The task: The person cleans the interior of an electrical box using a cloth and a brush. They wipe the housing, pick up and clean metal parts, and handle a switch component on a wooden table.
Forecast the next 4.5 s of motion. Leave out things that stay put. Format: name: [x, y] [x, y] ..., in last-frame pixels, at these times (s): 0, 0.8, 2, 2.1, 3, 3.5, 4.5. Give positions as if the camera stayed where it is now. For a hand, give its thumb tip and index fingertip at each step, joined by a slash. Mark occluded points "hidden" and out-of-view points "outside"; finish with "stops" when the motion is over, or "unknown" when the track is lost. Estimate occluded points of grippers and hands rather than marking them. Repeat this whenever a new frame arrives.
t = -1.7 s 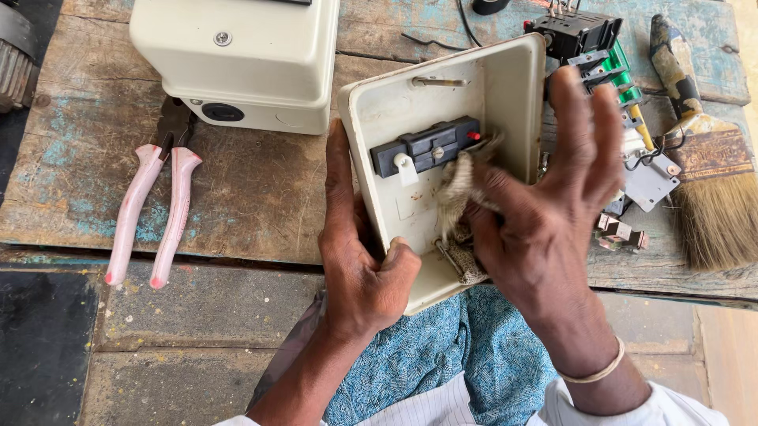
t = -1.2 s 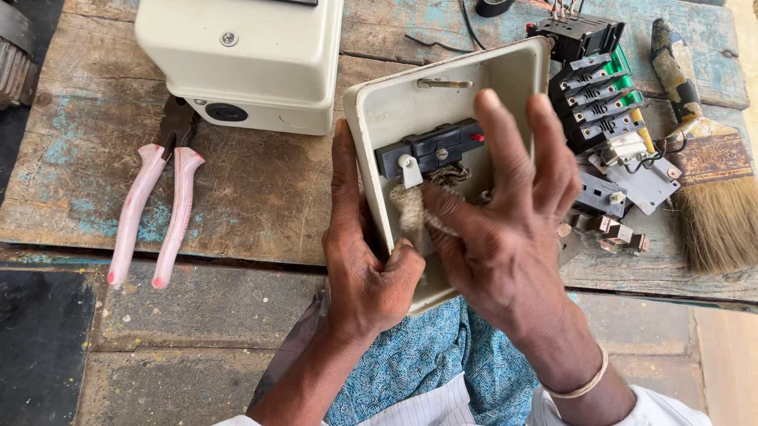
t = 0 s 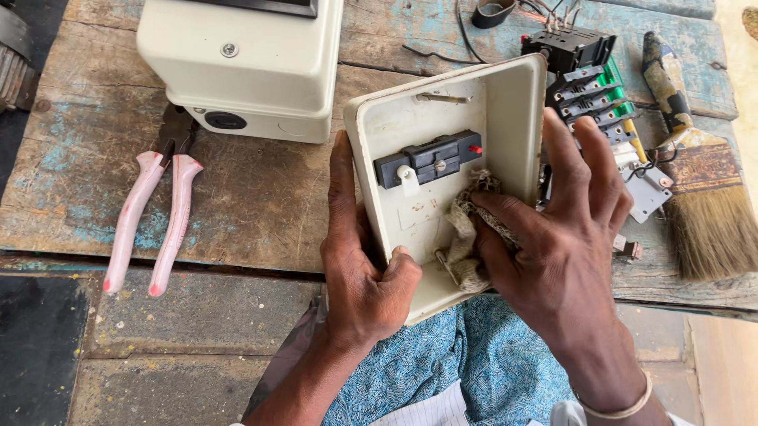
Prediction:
cream electrical box cover: [445, 186] [450, 197] stops
dirty beige cloth: [474, 231] [480, 232] [478, 229] [480, 230] [477, 225] [479, 223] [527, 205]
left hand: [405, 253]/[337, 145] [404, 254]/[340, 144] [417, 251]/[342, 152] [412, 260]/[348, 163] [421, 260]/[343, 161] [414, 261]/[343, 153] [410, 259]/[344, 159]
right hand: [479, 237]/[483, 205] [504, 179]/[494, 149] [515, 157]/[510, 124] [518, 159]/[504, 117] [464, 148]/[476, 124] [486, 153]/[489, 123] [547, 132]/[577, 121]

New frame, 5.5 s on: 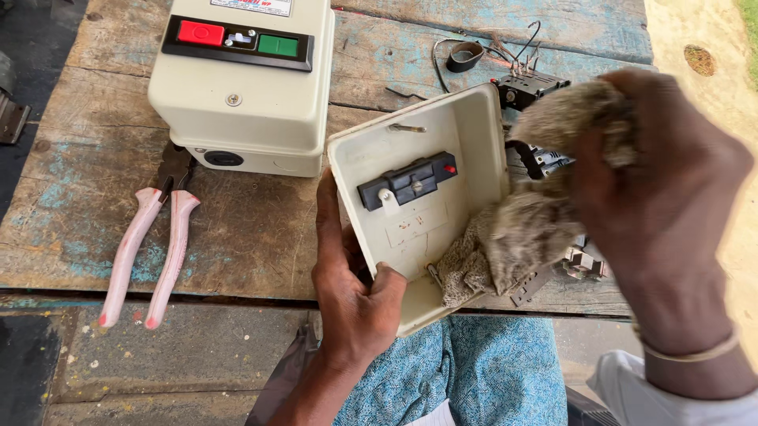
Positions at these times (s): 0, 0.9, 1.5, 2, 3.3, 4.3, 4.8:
cream electrical box cover: [423, 205] [435, 214] [434, 213] [435, 217] [438, 212] [429, 209] [433, 207]
dirty beige cloth: [527, 213] [496, 240] [494, 237] [507, 225] [442, 274] [574, 207] [515, 212]
left hand: [394, 259]/[331, 173] [397, 261]/[337, 173] [400, 253]/[337, 168] [401, 256]/[339, 171] [404, 256]/[338, 161] [389, 241]/[347, 159] [381, 220]/[342, 189]
right hand: [601, 131]/[595, 104] [476, 114]/[518, 57] [491, 112]/[516, 95] [493, 105]/[503, 80] [440, 175]/[432, 126] [683, 100]/[684, 96] [497, 108]/[515, 60]

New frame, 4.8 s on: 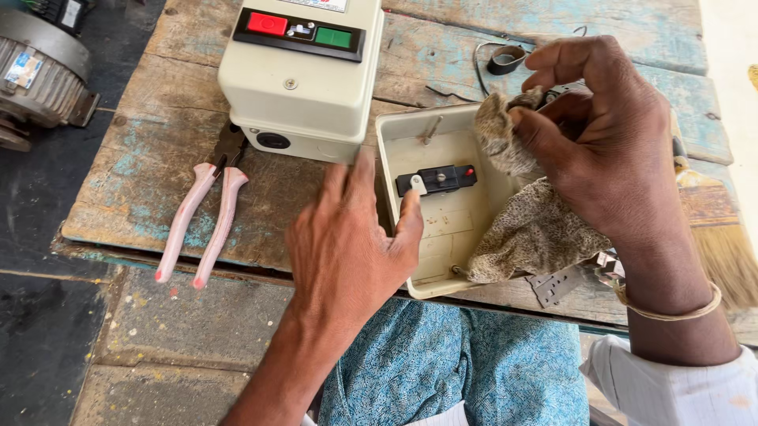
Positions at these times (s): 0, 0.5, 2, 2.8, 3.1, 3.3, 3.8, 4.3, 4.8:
dirty beige cloth: [533, 207] [516, 199] [510, 214] [505, 217] [503, 220] [503, 229] [491, 236] [488, 238] [483, 238]
left hand: [406, 213]/[372, 183] [418, 97]/[417, 82] [424, 123]/[439, 91] [412, 141]/[419, 122] [411, 152]/[405, 154] [406, 164]/[389, 165] [420, 174]/[398, 154] [416, 180]/[396, 171] [417, 176]/[406, 145]
right hand: [521, 110]/[538, 65] [477, 136]/[489, 82] [461, 145]/[458, 112] [456, 111]/[464, 112] [452, 127]/[457, 120] [445, 139]/[437, 130] [457, 149]/[453, 147] [457, 152]/[462, 144] [458, 152]/[481, 152]

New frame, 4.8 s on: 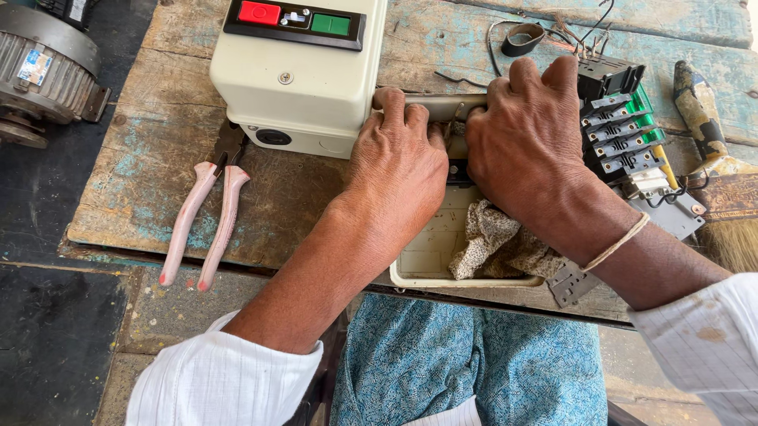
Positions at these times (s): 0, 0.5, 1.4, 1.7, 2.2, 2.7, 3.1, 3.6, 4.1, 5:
dirty beige cloth: [500, 233] [506, 241] [511, 236] [512, 241] [512, 239] [515, 243] [521, 252] [521, 250] [563, 195] [512, 214]
left hand: [428, 166]/[417, 134] [429, 165]/[410, 143] [428, 167]/[418, 130] [429, 177]/[417, 140] [429, 178]/[419, 136] [419, 167]/[407, 137] [430, 162]/[417, 144] [427, 160]/[400, 124] [413, 174]/[408, 111] [421, 189]/[401, 105]
right hand: [473, 140]/[498, 139] [470, 145]/[479, 130] [467, 136]/[460, 133] [463, 141]/[487, 154] [483, 163]/[518, 159] [491, 146]/[463, 133] [476, 160]/[505, 170] [485, 157]/[528, 161] [674, 86]/[641, 97] [435, 185]/[423, 150]

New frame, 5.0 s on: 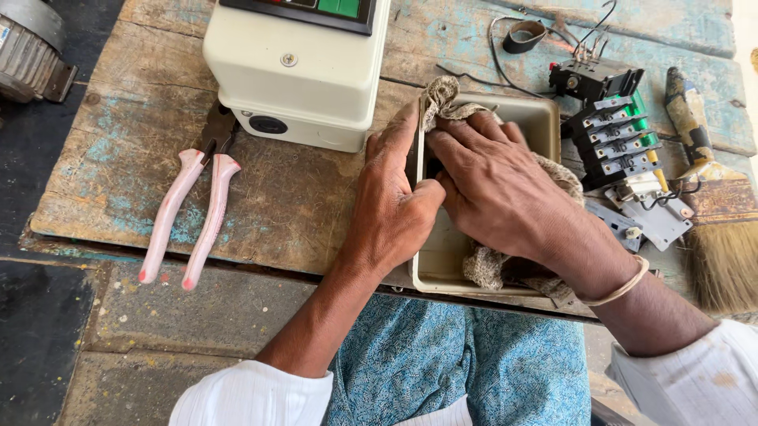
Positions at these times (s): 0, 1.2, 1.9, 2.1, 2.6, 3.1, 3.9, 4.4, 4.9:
cream electrical box cover: [488, 194] [490, 189] [487, 180] [486, 179] [490, 180] [492, 180] [490, 183] [484, 176] [479, 178]
dirty beige cloth: [521, 213] [523, 209] [516, 200] [520, 200] [516, 198] [517, 195] [517, 202] [548, 171] [531, 202]
left hand: [426, 184]/[409, 94] [426, 186]/[410, 94] [428, 181]/[411, 91] [424, 183]/[408, 95] [429, 181]/[412, 90] [430, 180]/[410, 93] [428, 182]/[405, 91] [424, 177]/[397, 88] [421, 179]/[391, 84]
right hand: [442, 181]/[431, 143] [506, 161]/[504, 120] [480, 132]/[502, 74] [500, 135]/[523, 79] [478, 129]/[509, 90] [482, 129]/[523, 81] [517, 124]/[534, 84] [585, 62]/[606, 16] [562, 188]/[578, 179]

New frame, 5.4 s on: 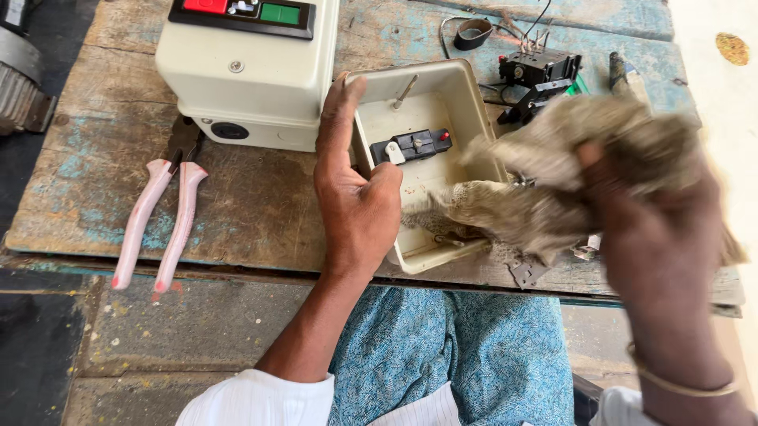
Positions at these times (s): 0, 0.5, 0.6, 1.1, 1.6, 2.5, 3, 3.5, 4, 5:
cream electrical box cover: [429, 163] [438, 176] [440, 169] [439, 159] [439, 182] [395, 115] [371, 128] [365, 126] [475, 19] [423, 47]
dirty beige cloth: [563, 178] [461, 257] [448, 271] [432, 281] [639, 175] [587, 172] [448, 82] [423, 105] [678, 131] [631, 98]
left hand: [380, 173]/[355, 75] [389, 168]/[360, 89] [389, 169]/[361, 93] [382, 178]/[350, 94] [437, 277]/[433, 195] [283, 73]/[331, 66] [242, 90]/[292, 84] [242, 85]/[292, 82] [457, 10]/[421, 67] [494, 100]/[493, 85]
right hand: [596, 162]/[594, 143] [461, 282]/[481, 247] [450, 285]/[471, 253] [432, 286]/[440, 266] [681, 172]/[659, 150] [545, 188]/[553, 156] [438, 117]/[459, 48] [428, 146]/[450, 121] [703, 88]/[701, 93] [621, 131]/[650, 86]

